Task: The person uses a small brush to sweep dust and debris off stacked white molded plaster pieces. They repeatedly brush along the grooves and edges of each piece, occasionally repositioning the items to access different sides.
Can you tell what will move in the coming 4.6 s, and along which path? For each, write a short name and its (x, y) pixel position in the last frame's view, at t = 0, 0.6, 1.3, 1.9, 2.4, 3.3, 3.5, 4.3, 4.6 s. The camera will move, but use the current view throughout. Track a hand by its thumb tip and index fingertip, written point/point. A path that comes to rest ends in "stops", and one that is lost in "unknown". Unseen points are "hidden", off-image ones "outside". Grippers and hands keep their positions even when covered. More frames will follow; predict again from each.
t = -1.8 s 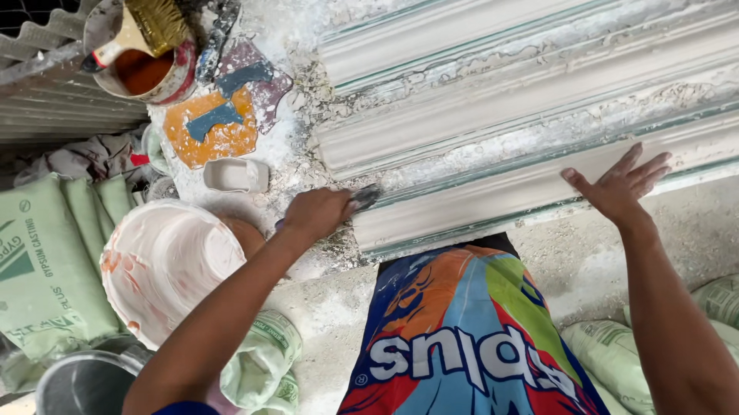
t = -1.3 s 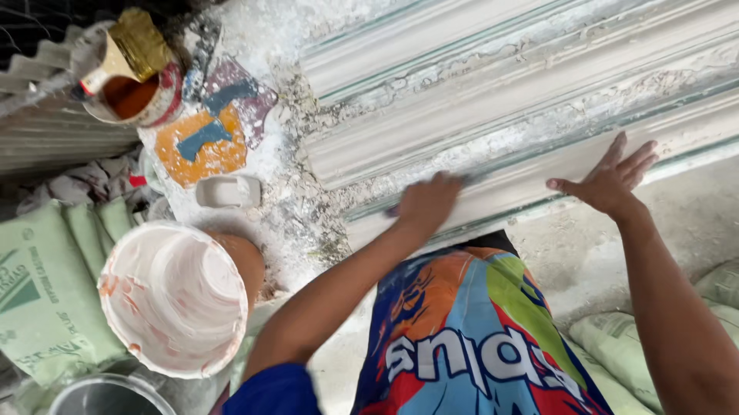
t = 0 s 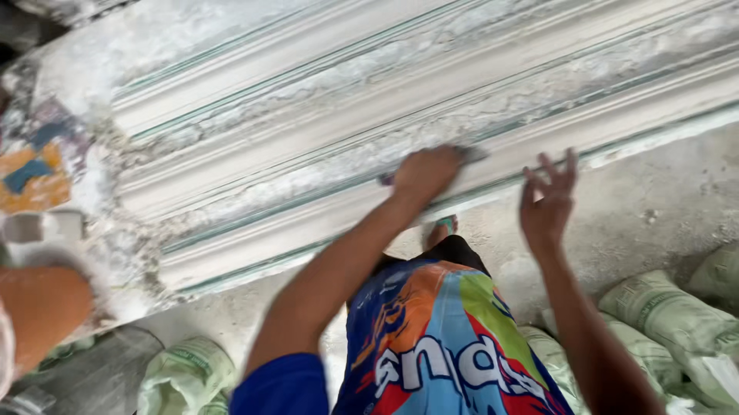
metal putty knife with purple handle: (461, 158) (414, 148) (516, 118) outside outside outside outside outside outside
left hand: (440, 165)/(447, 160) (415, 154)/(393, 171) (519, 122)/(491, 144) outside (734, 70)/outside outside outside outside outside
right hand: (531, 186)/(551, 156) (594, 134)/(656, 104) (625, 135)/(665, 102) outside outside outside outside outside outside

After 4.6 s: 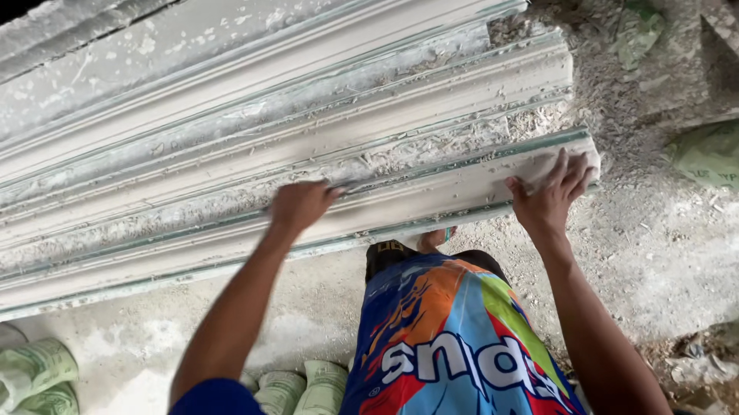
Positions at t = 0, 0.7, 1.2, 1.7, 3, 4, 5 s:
metal putty knife with purple handle: (336, 189) (398, 176) (368, 182) (403, 169) (284, 373) hidden outside
left hand: (338, 194)/(321, 201) (397, 184)/(384, 184) (369, 186)/(351, 189) (404, 173)/(386, 172) (293, 382)/(298, 383) unknown
right hand: (506, 182)/(564, 151) (510, 189)/(571, 152) (509, 184)/(569, 147) (507, 182)/(587, 148) (264, 234)/(267, 225) (46, 331)/(58, 323) outside

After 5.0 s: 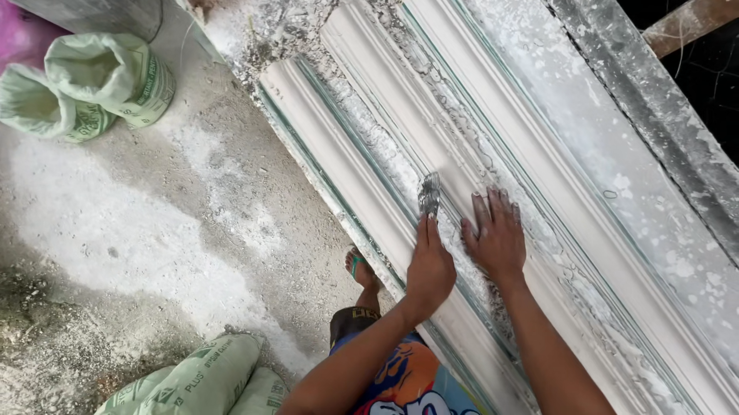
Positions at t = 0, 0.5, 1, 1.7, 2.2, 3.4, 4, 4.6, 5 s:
metal putty knife with purple handle: (428, 202) (416, 180) (380, 129) (307, 37) (385, 191) (400, 149) (508, 314) (504, 294) (519, 314)
left hand: (439, 249)/(431, 217) (425, 215)/(412, 192) (389, 159)/(378, 138) (314, 52)/(311, 42) (369, 221)/(377, 209) (368, 148)/(389, 155) (478, 310)/(491, 314) (466, 285)/(484, 290) (490, 307)/(505, 316)
right hand: (464, 222)/(476, 195) (467, 221)/(478, 193) (467, 221)/(478, 194) (466, 221)/(477, 193) (465, 220)/(477, 194) (436, 360)/(462, 367) (519, 409)/(548, 414) (521, 404)/outside (513, 400)/outside

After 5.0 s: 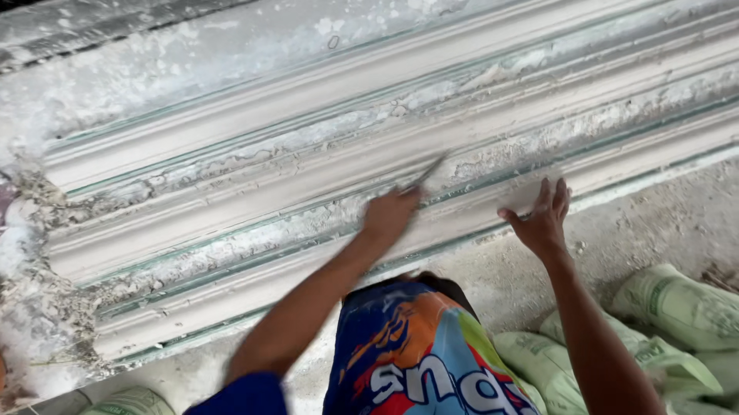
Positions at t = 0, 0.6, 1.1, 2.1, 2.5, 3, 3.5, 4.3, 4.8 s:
metal putty knife with purple handle: (420, 180) (375, 203) (448, 186) (497, 202) (477, 208) (460, 202) (454, 207) (426, 211) (484, 196)
left hand: (406, 205)/(419, 193) (346, 231)/(364, 212) (416, 211)/(430, 198) (503, 244)/(499, 213) (466, 224)/(475, 189) (460, 224)/(460, 196) (456, 223)/(454, 196) (423, 220)/(424, 201) (487, 206)/(485, 184)
right hand: (498, 212)/(546, 179) (495, 214)/(544, 181) (495, 213)/(548, 180) (497, 215)/(474, 212) (489, 213)/(468, 219) (461, 205)/(460, 204) (461, 209)/(452, 216) (432, 208)/(428, 233) (488, 198)/(477, 212)

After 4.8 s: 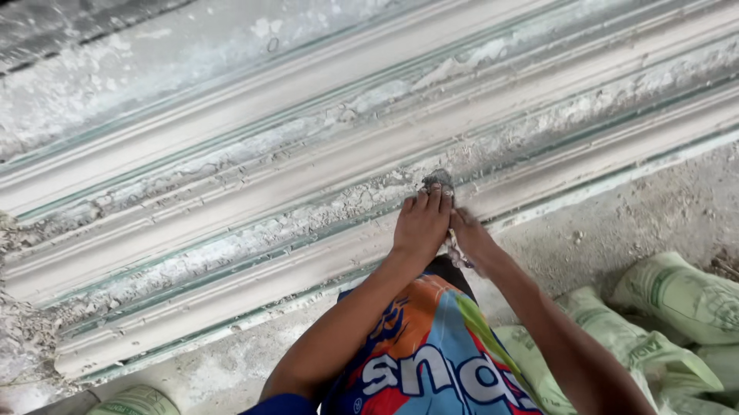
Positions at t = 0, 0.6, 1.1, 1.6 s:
metal putty knife with purple handle: (445, 204) (437, 204) (459, 207) (412, 213)
left hand: (446, 215)/(444, 192) (432, 225)/(434, 196) (461, 213)/(458, 190) (430, 238)/(419, 221)
right hand: (449, 206)/(441, 219) (433, 207)/(436, 212) (477, 203)/(461, 209) (422, 267)/(418, 237)

